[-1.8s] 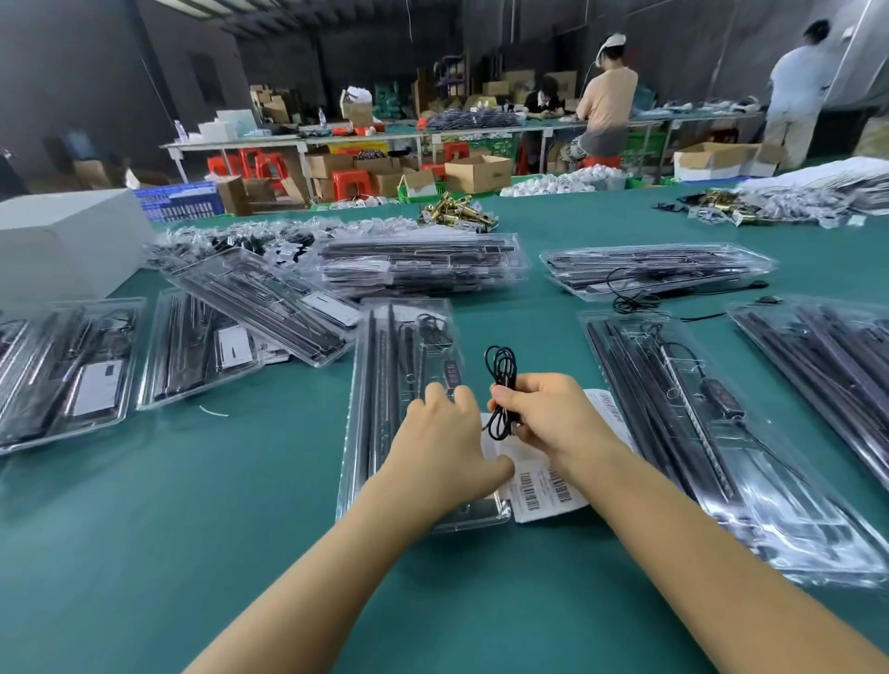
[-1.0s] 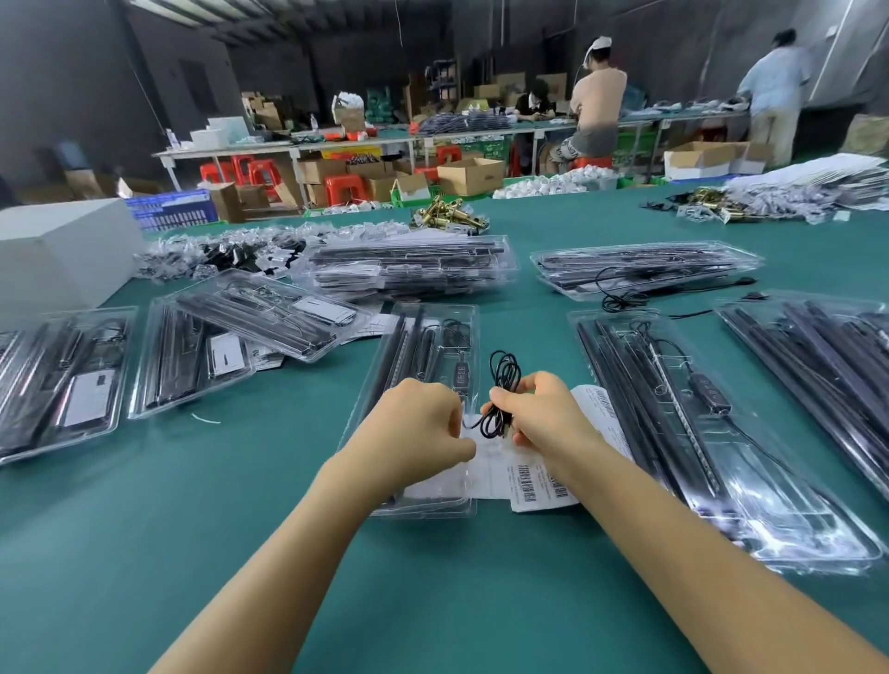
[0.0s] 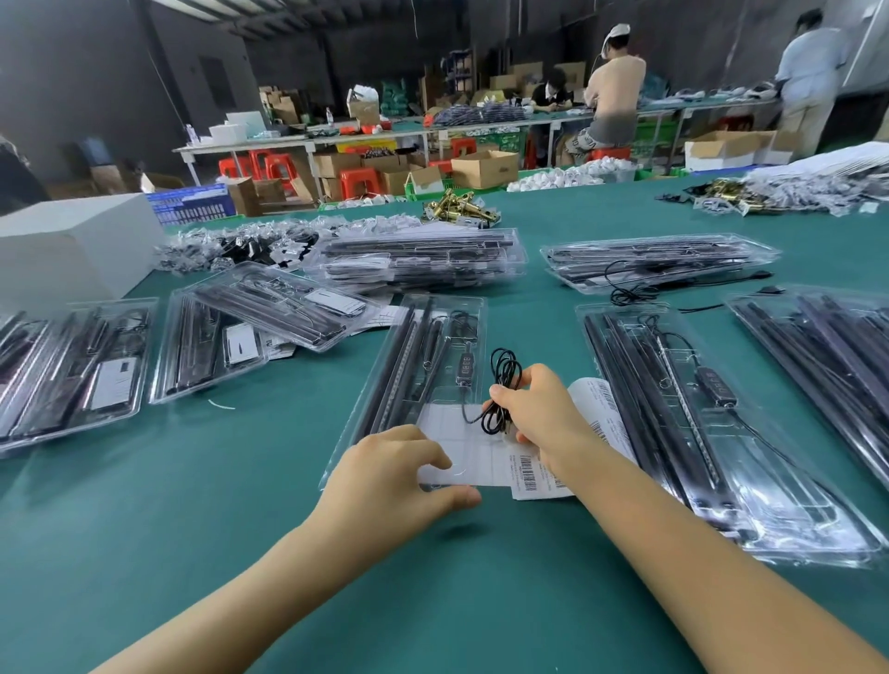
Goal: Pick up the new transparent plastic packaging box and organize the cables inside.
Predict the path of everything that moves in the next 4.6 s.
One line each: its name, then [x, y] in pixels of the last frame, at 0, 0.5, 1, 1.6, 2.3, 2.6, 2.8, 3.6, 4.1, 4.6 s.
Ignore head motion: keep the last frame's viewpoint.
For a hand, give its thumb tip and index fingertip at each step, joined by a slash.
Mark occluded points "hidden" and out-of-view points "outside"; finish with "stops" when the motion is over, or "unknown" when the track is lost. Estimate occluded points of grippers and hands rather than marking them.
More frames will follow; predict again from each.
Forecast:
coiled black cable: [501, 391] [502, 390] [502, 390] [502, 391] [499, 392] [496, 390] [485, 388] [449, 418] [441, 425] [449, 418]
left hand: [483, 484]/[452, 462] [414, 504]/[472, 471] [393, 504]/[419, 500] [418, 431]/[451, 449] [407, 443]/[429, 447] [399, 432]/[415, 431] [399, 432]/[415, 429] [393, 429]/[410, 421] [396, 432]/[412, 424] [397, 435]/[416, 424]
right hand: [497, 383]/[506, 383] [498, 381]/[507, 384] [497, 381]/[505, 385] [496, 383]/[504, 387] [494, 383]/[503, 387] [489, 384]/[501, 388] [483, 379]/[496, 392] [463, 421]/[471, 422] [432, 404]/[459, 437] [443, 399]/[467, 385]

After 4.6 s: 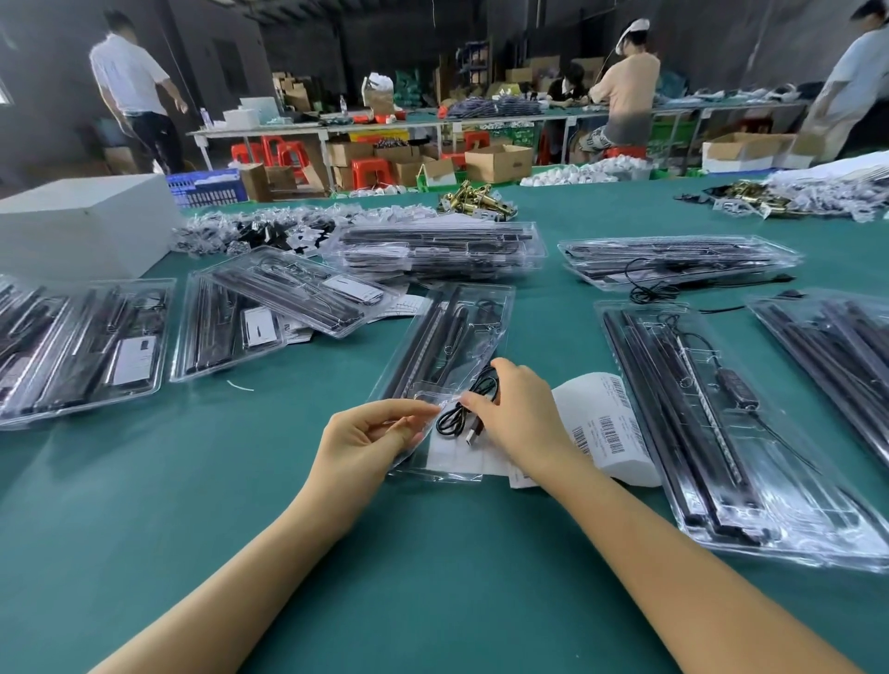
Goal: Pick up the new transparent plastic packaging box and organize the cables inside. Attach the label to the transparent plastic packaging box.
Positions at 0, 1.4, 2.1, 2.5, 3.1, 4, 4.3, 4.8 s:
clear plastic blister box with black rods: [439, 367] [445, 368] [445, 369] [441, 369] [437, 371] [444, 368] [444, 369] [458, 369]
small white product card: hidden hidden hidden [414, 303] [401, 308] [417, 287] [470, 278] [513, 364]
left hand: [418, 422]/[438, 411] [427, 469]/[461, 474] [429, 469]/[465, 480] [417, 465]/[474, 462] [422, 450]/[477, 463] [423, 456]/[473, 466] [425, 455]/[475, 466] [440, 456]/[482, 442]
right hand: [462, 388]/[485, 376] [489, 416]/[501, 397] [491, 339]/[504, 337] [419, 312]/[436, 299] [411, 321]/[417, 306] [410, 294]/[415, 280] [479, 268]/[461, 278] [516, 362]/[516, 363]

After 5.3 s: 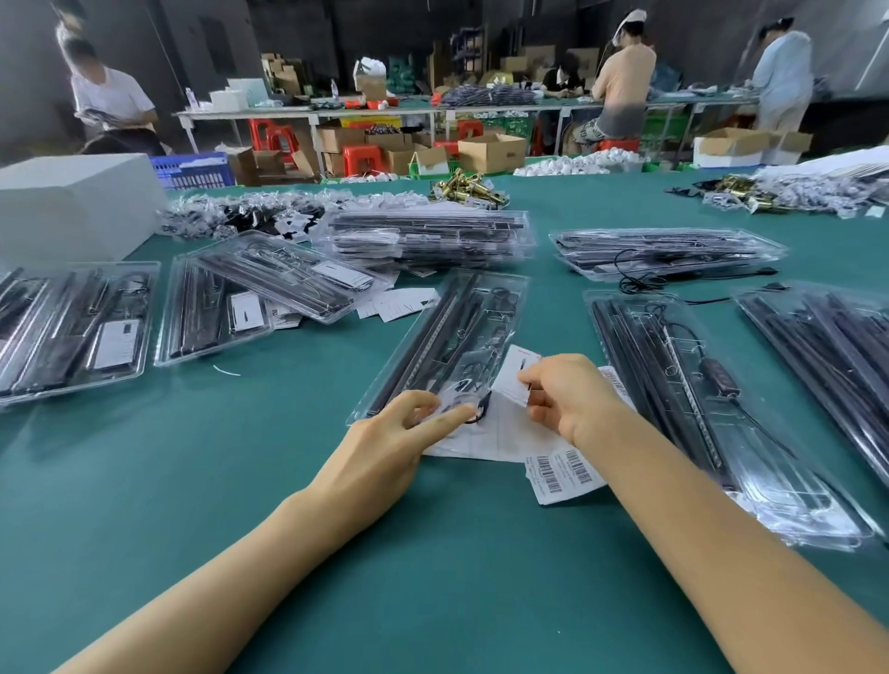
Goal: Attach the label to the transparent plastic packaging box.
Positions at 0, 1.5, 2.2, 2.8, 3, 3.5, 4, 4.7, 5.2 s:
small white product card: [517, 375] [501, 394] [491, 385] [481, 388] [480, 387] [477, 386] [472, 390] stops
left hand: [399, 436]/[474, 405] [438, 432]/[479, 403] [431, 434]/[467, 424] [430, 451]/[475, 431] [426, 442]/[473, 410] [418, 423]/[454, 376] stops
right hand: [521, 384]/[521, 371] [512, 384]/[497, 371] [497, 381]/[517, 372] [489, 388]/[511, 380] [488, 380]/[516, 376] [481, 376]/[493, 370] [475, 382]/[483, 382] [477, 380]/[478, 387] [457, 391]/[451, 368]

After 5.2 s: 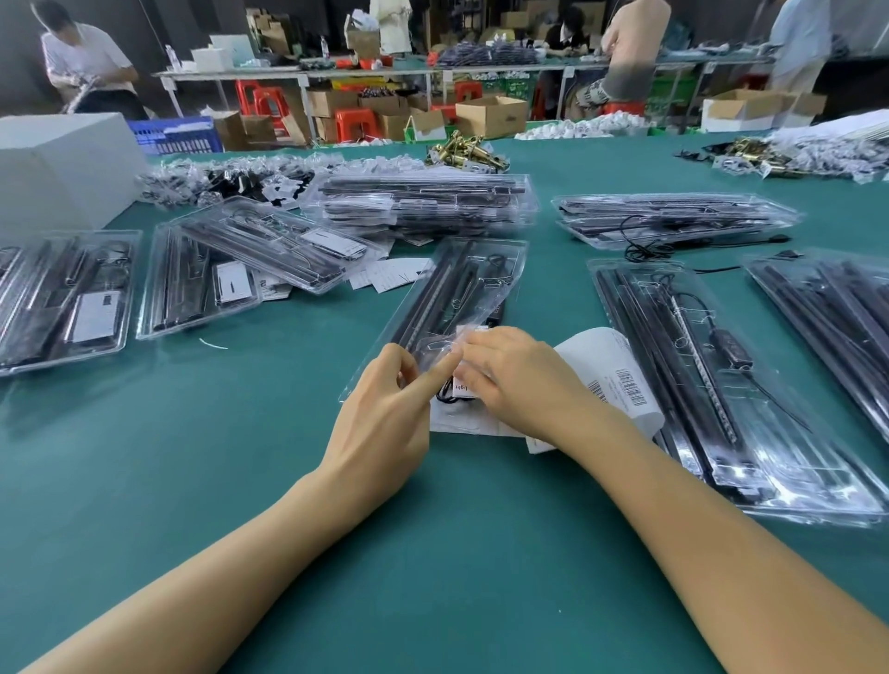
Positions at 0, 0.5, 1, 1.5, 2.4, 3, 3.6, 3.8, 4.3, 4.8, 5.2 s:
clear plastic blister box with black rods: [447, 322] [449, 323] [449, 324] [452, 324] [453, 320] [434, 287] [425, 237] [411, 255] [397, 191] [388, 170] [387, 174]
coiled black cable: [447, 389] hidden hidden hidden hidden [452, 322] [446, 310] [440, 318] [440, 306] [441, 297] [438, 298]
small white product card: [467, 361] [460, 370] [468, 358] [470, 361] [486, 340] [485, 314] [471, 297] [461, 301] [462, 288] [460, 277] [456, 279]
left hand: [412, 393]/[457, 345] [416, 393]/[461, 350] [420, 396]/[472, 346] [449, 409]/[453, 411] [472, 399]/[462, 400] [350, 309]/[388, 305] [411, 356]/[415, 353] [405, 366]/[415, 355] [410, 360]/[408, 336] [418, 360]/[411, 336] [411, 357]/[407, 334]
right hand: [454, 363]/[449, 340] [462, 355]/[465, 351] [463, 364]/[459, 352] [486, 377]/[481, 365] [451, 379]/[462, 386] [459, 345]/[446, 350] [451, 350]/[460, 331] [448, 346]/[446, 337] [458, 368]/[455, 357] [465, 355]/[465, 353] [452, 363]/[455, 352]

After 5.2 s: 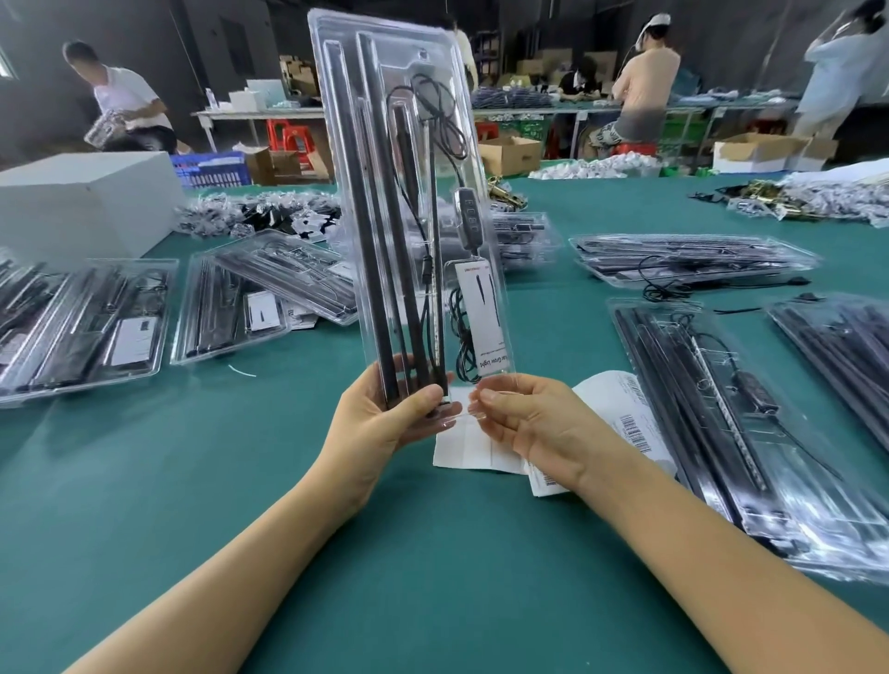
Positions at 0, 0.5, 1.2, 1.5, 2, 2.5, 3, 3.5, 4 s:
clear plastic blister box with black rods: [420, 218] [422, 240] [466, 333] [506, 307] [525, 278] [487, 321] [473, 348] [497, 349] [496, 346]
coiled black cable: [464, 335] [463, 340] [486, 388] [547, 363] [639, 325] [593, 318] [574, 349] [590, 347] [584, 341]
small white product card: [482, 317] [481, 323] [514, 365] [571, 345] hidden hidden hidden hidden hidden
left hand: [438, 392]/[432, 368] [439, 391]/[431, 371] [432, 415]/[445, 404] [382, 339]/[458, 388] [346, 330]/[372, 315] [342, 352]/[347, 360] [346, 354]/[339, 362] [373, 367]/[341, 397] [359, 376]/[344, 359]
right hand: [475, 399]/[478, 387] [475, 402]/[478, 393] [525, 379]/[501, 322] [543, 344]/[548, 295] [613, 298]/[583, 319] [563, 316]/[558, 338] [514, 381]/[516, 393] [531, 383]/[528, 389] [530, 389]/[521, 371]

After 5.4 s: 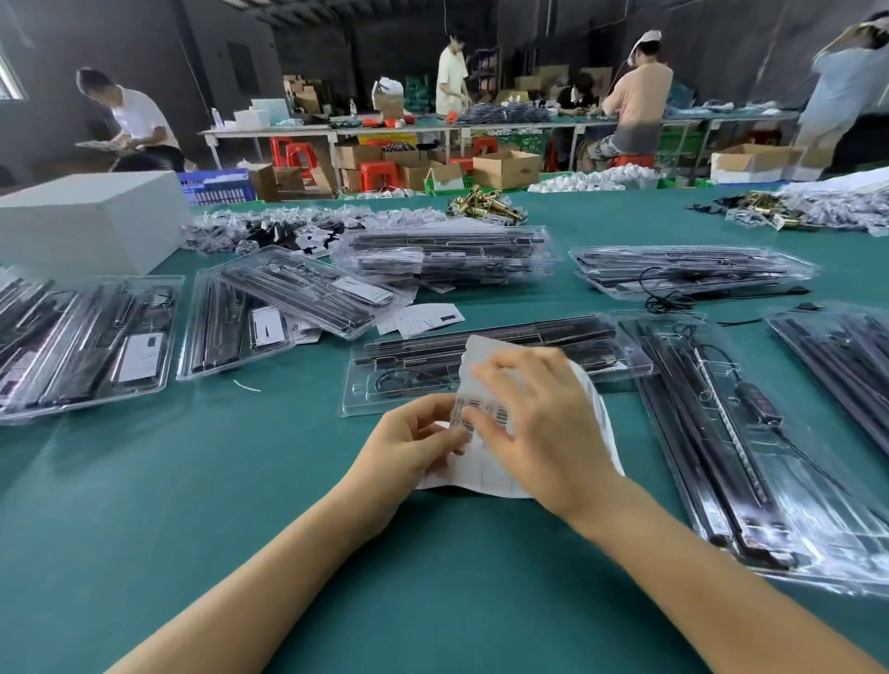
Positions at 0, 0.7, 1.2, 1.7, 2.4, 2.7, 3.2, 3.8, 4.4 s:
white sheet of barcode labels: [507, 424] [512, 434] [513, 434] [514, 435] [513, 443] [511, 451] stops
small barcode sticker: [476, 417] [469, 428] [472, 429] [473, 429] [522, 338] [501, 354] [462, 417] [467, 390] [527, 306]
left hand: [470, 429]/[481, 411] [468, 433]/[468, 397] [469, 436]/[479, 401] [461, 442]/[474, 410] [486, 441]/[497, 442] [460, 398]/[464, 406] [459, 422]/[459, 397] [447, 417]/[442, 382] [361, 389]/[374, 382]
right hand: [476, 401]/[486, 372] [477, 418]/[481, 413] [475, 416]/[479, 413] [478, 420]/[473, 413] [554, 331]/[547, 328] [528, 358]/[506, 353] [458, 419]/[467, 413] [466, 409]/[476, 398] [533, 311]/[542, 307]

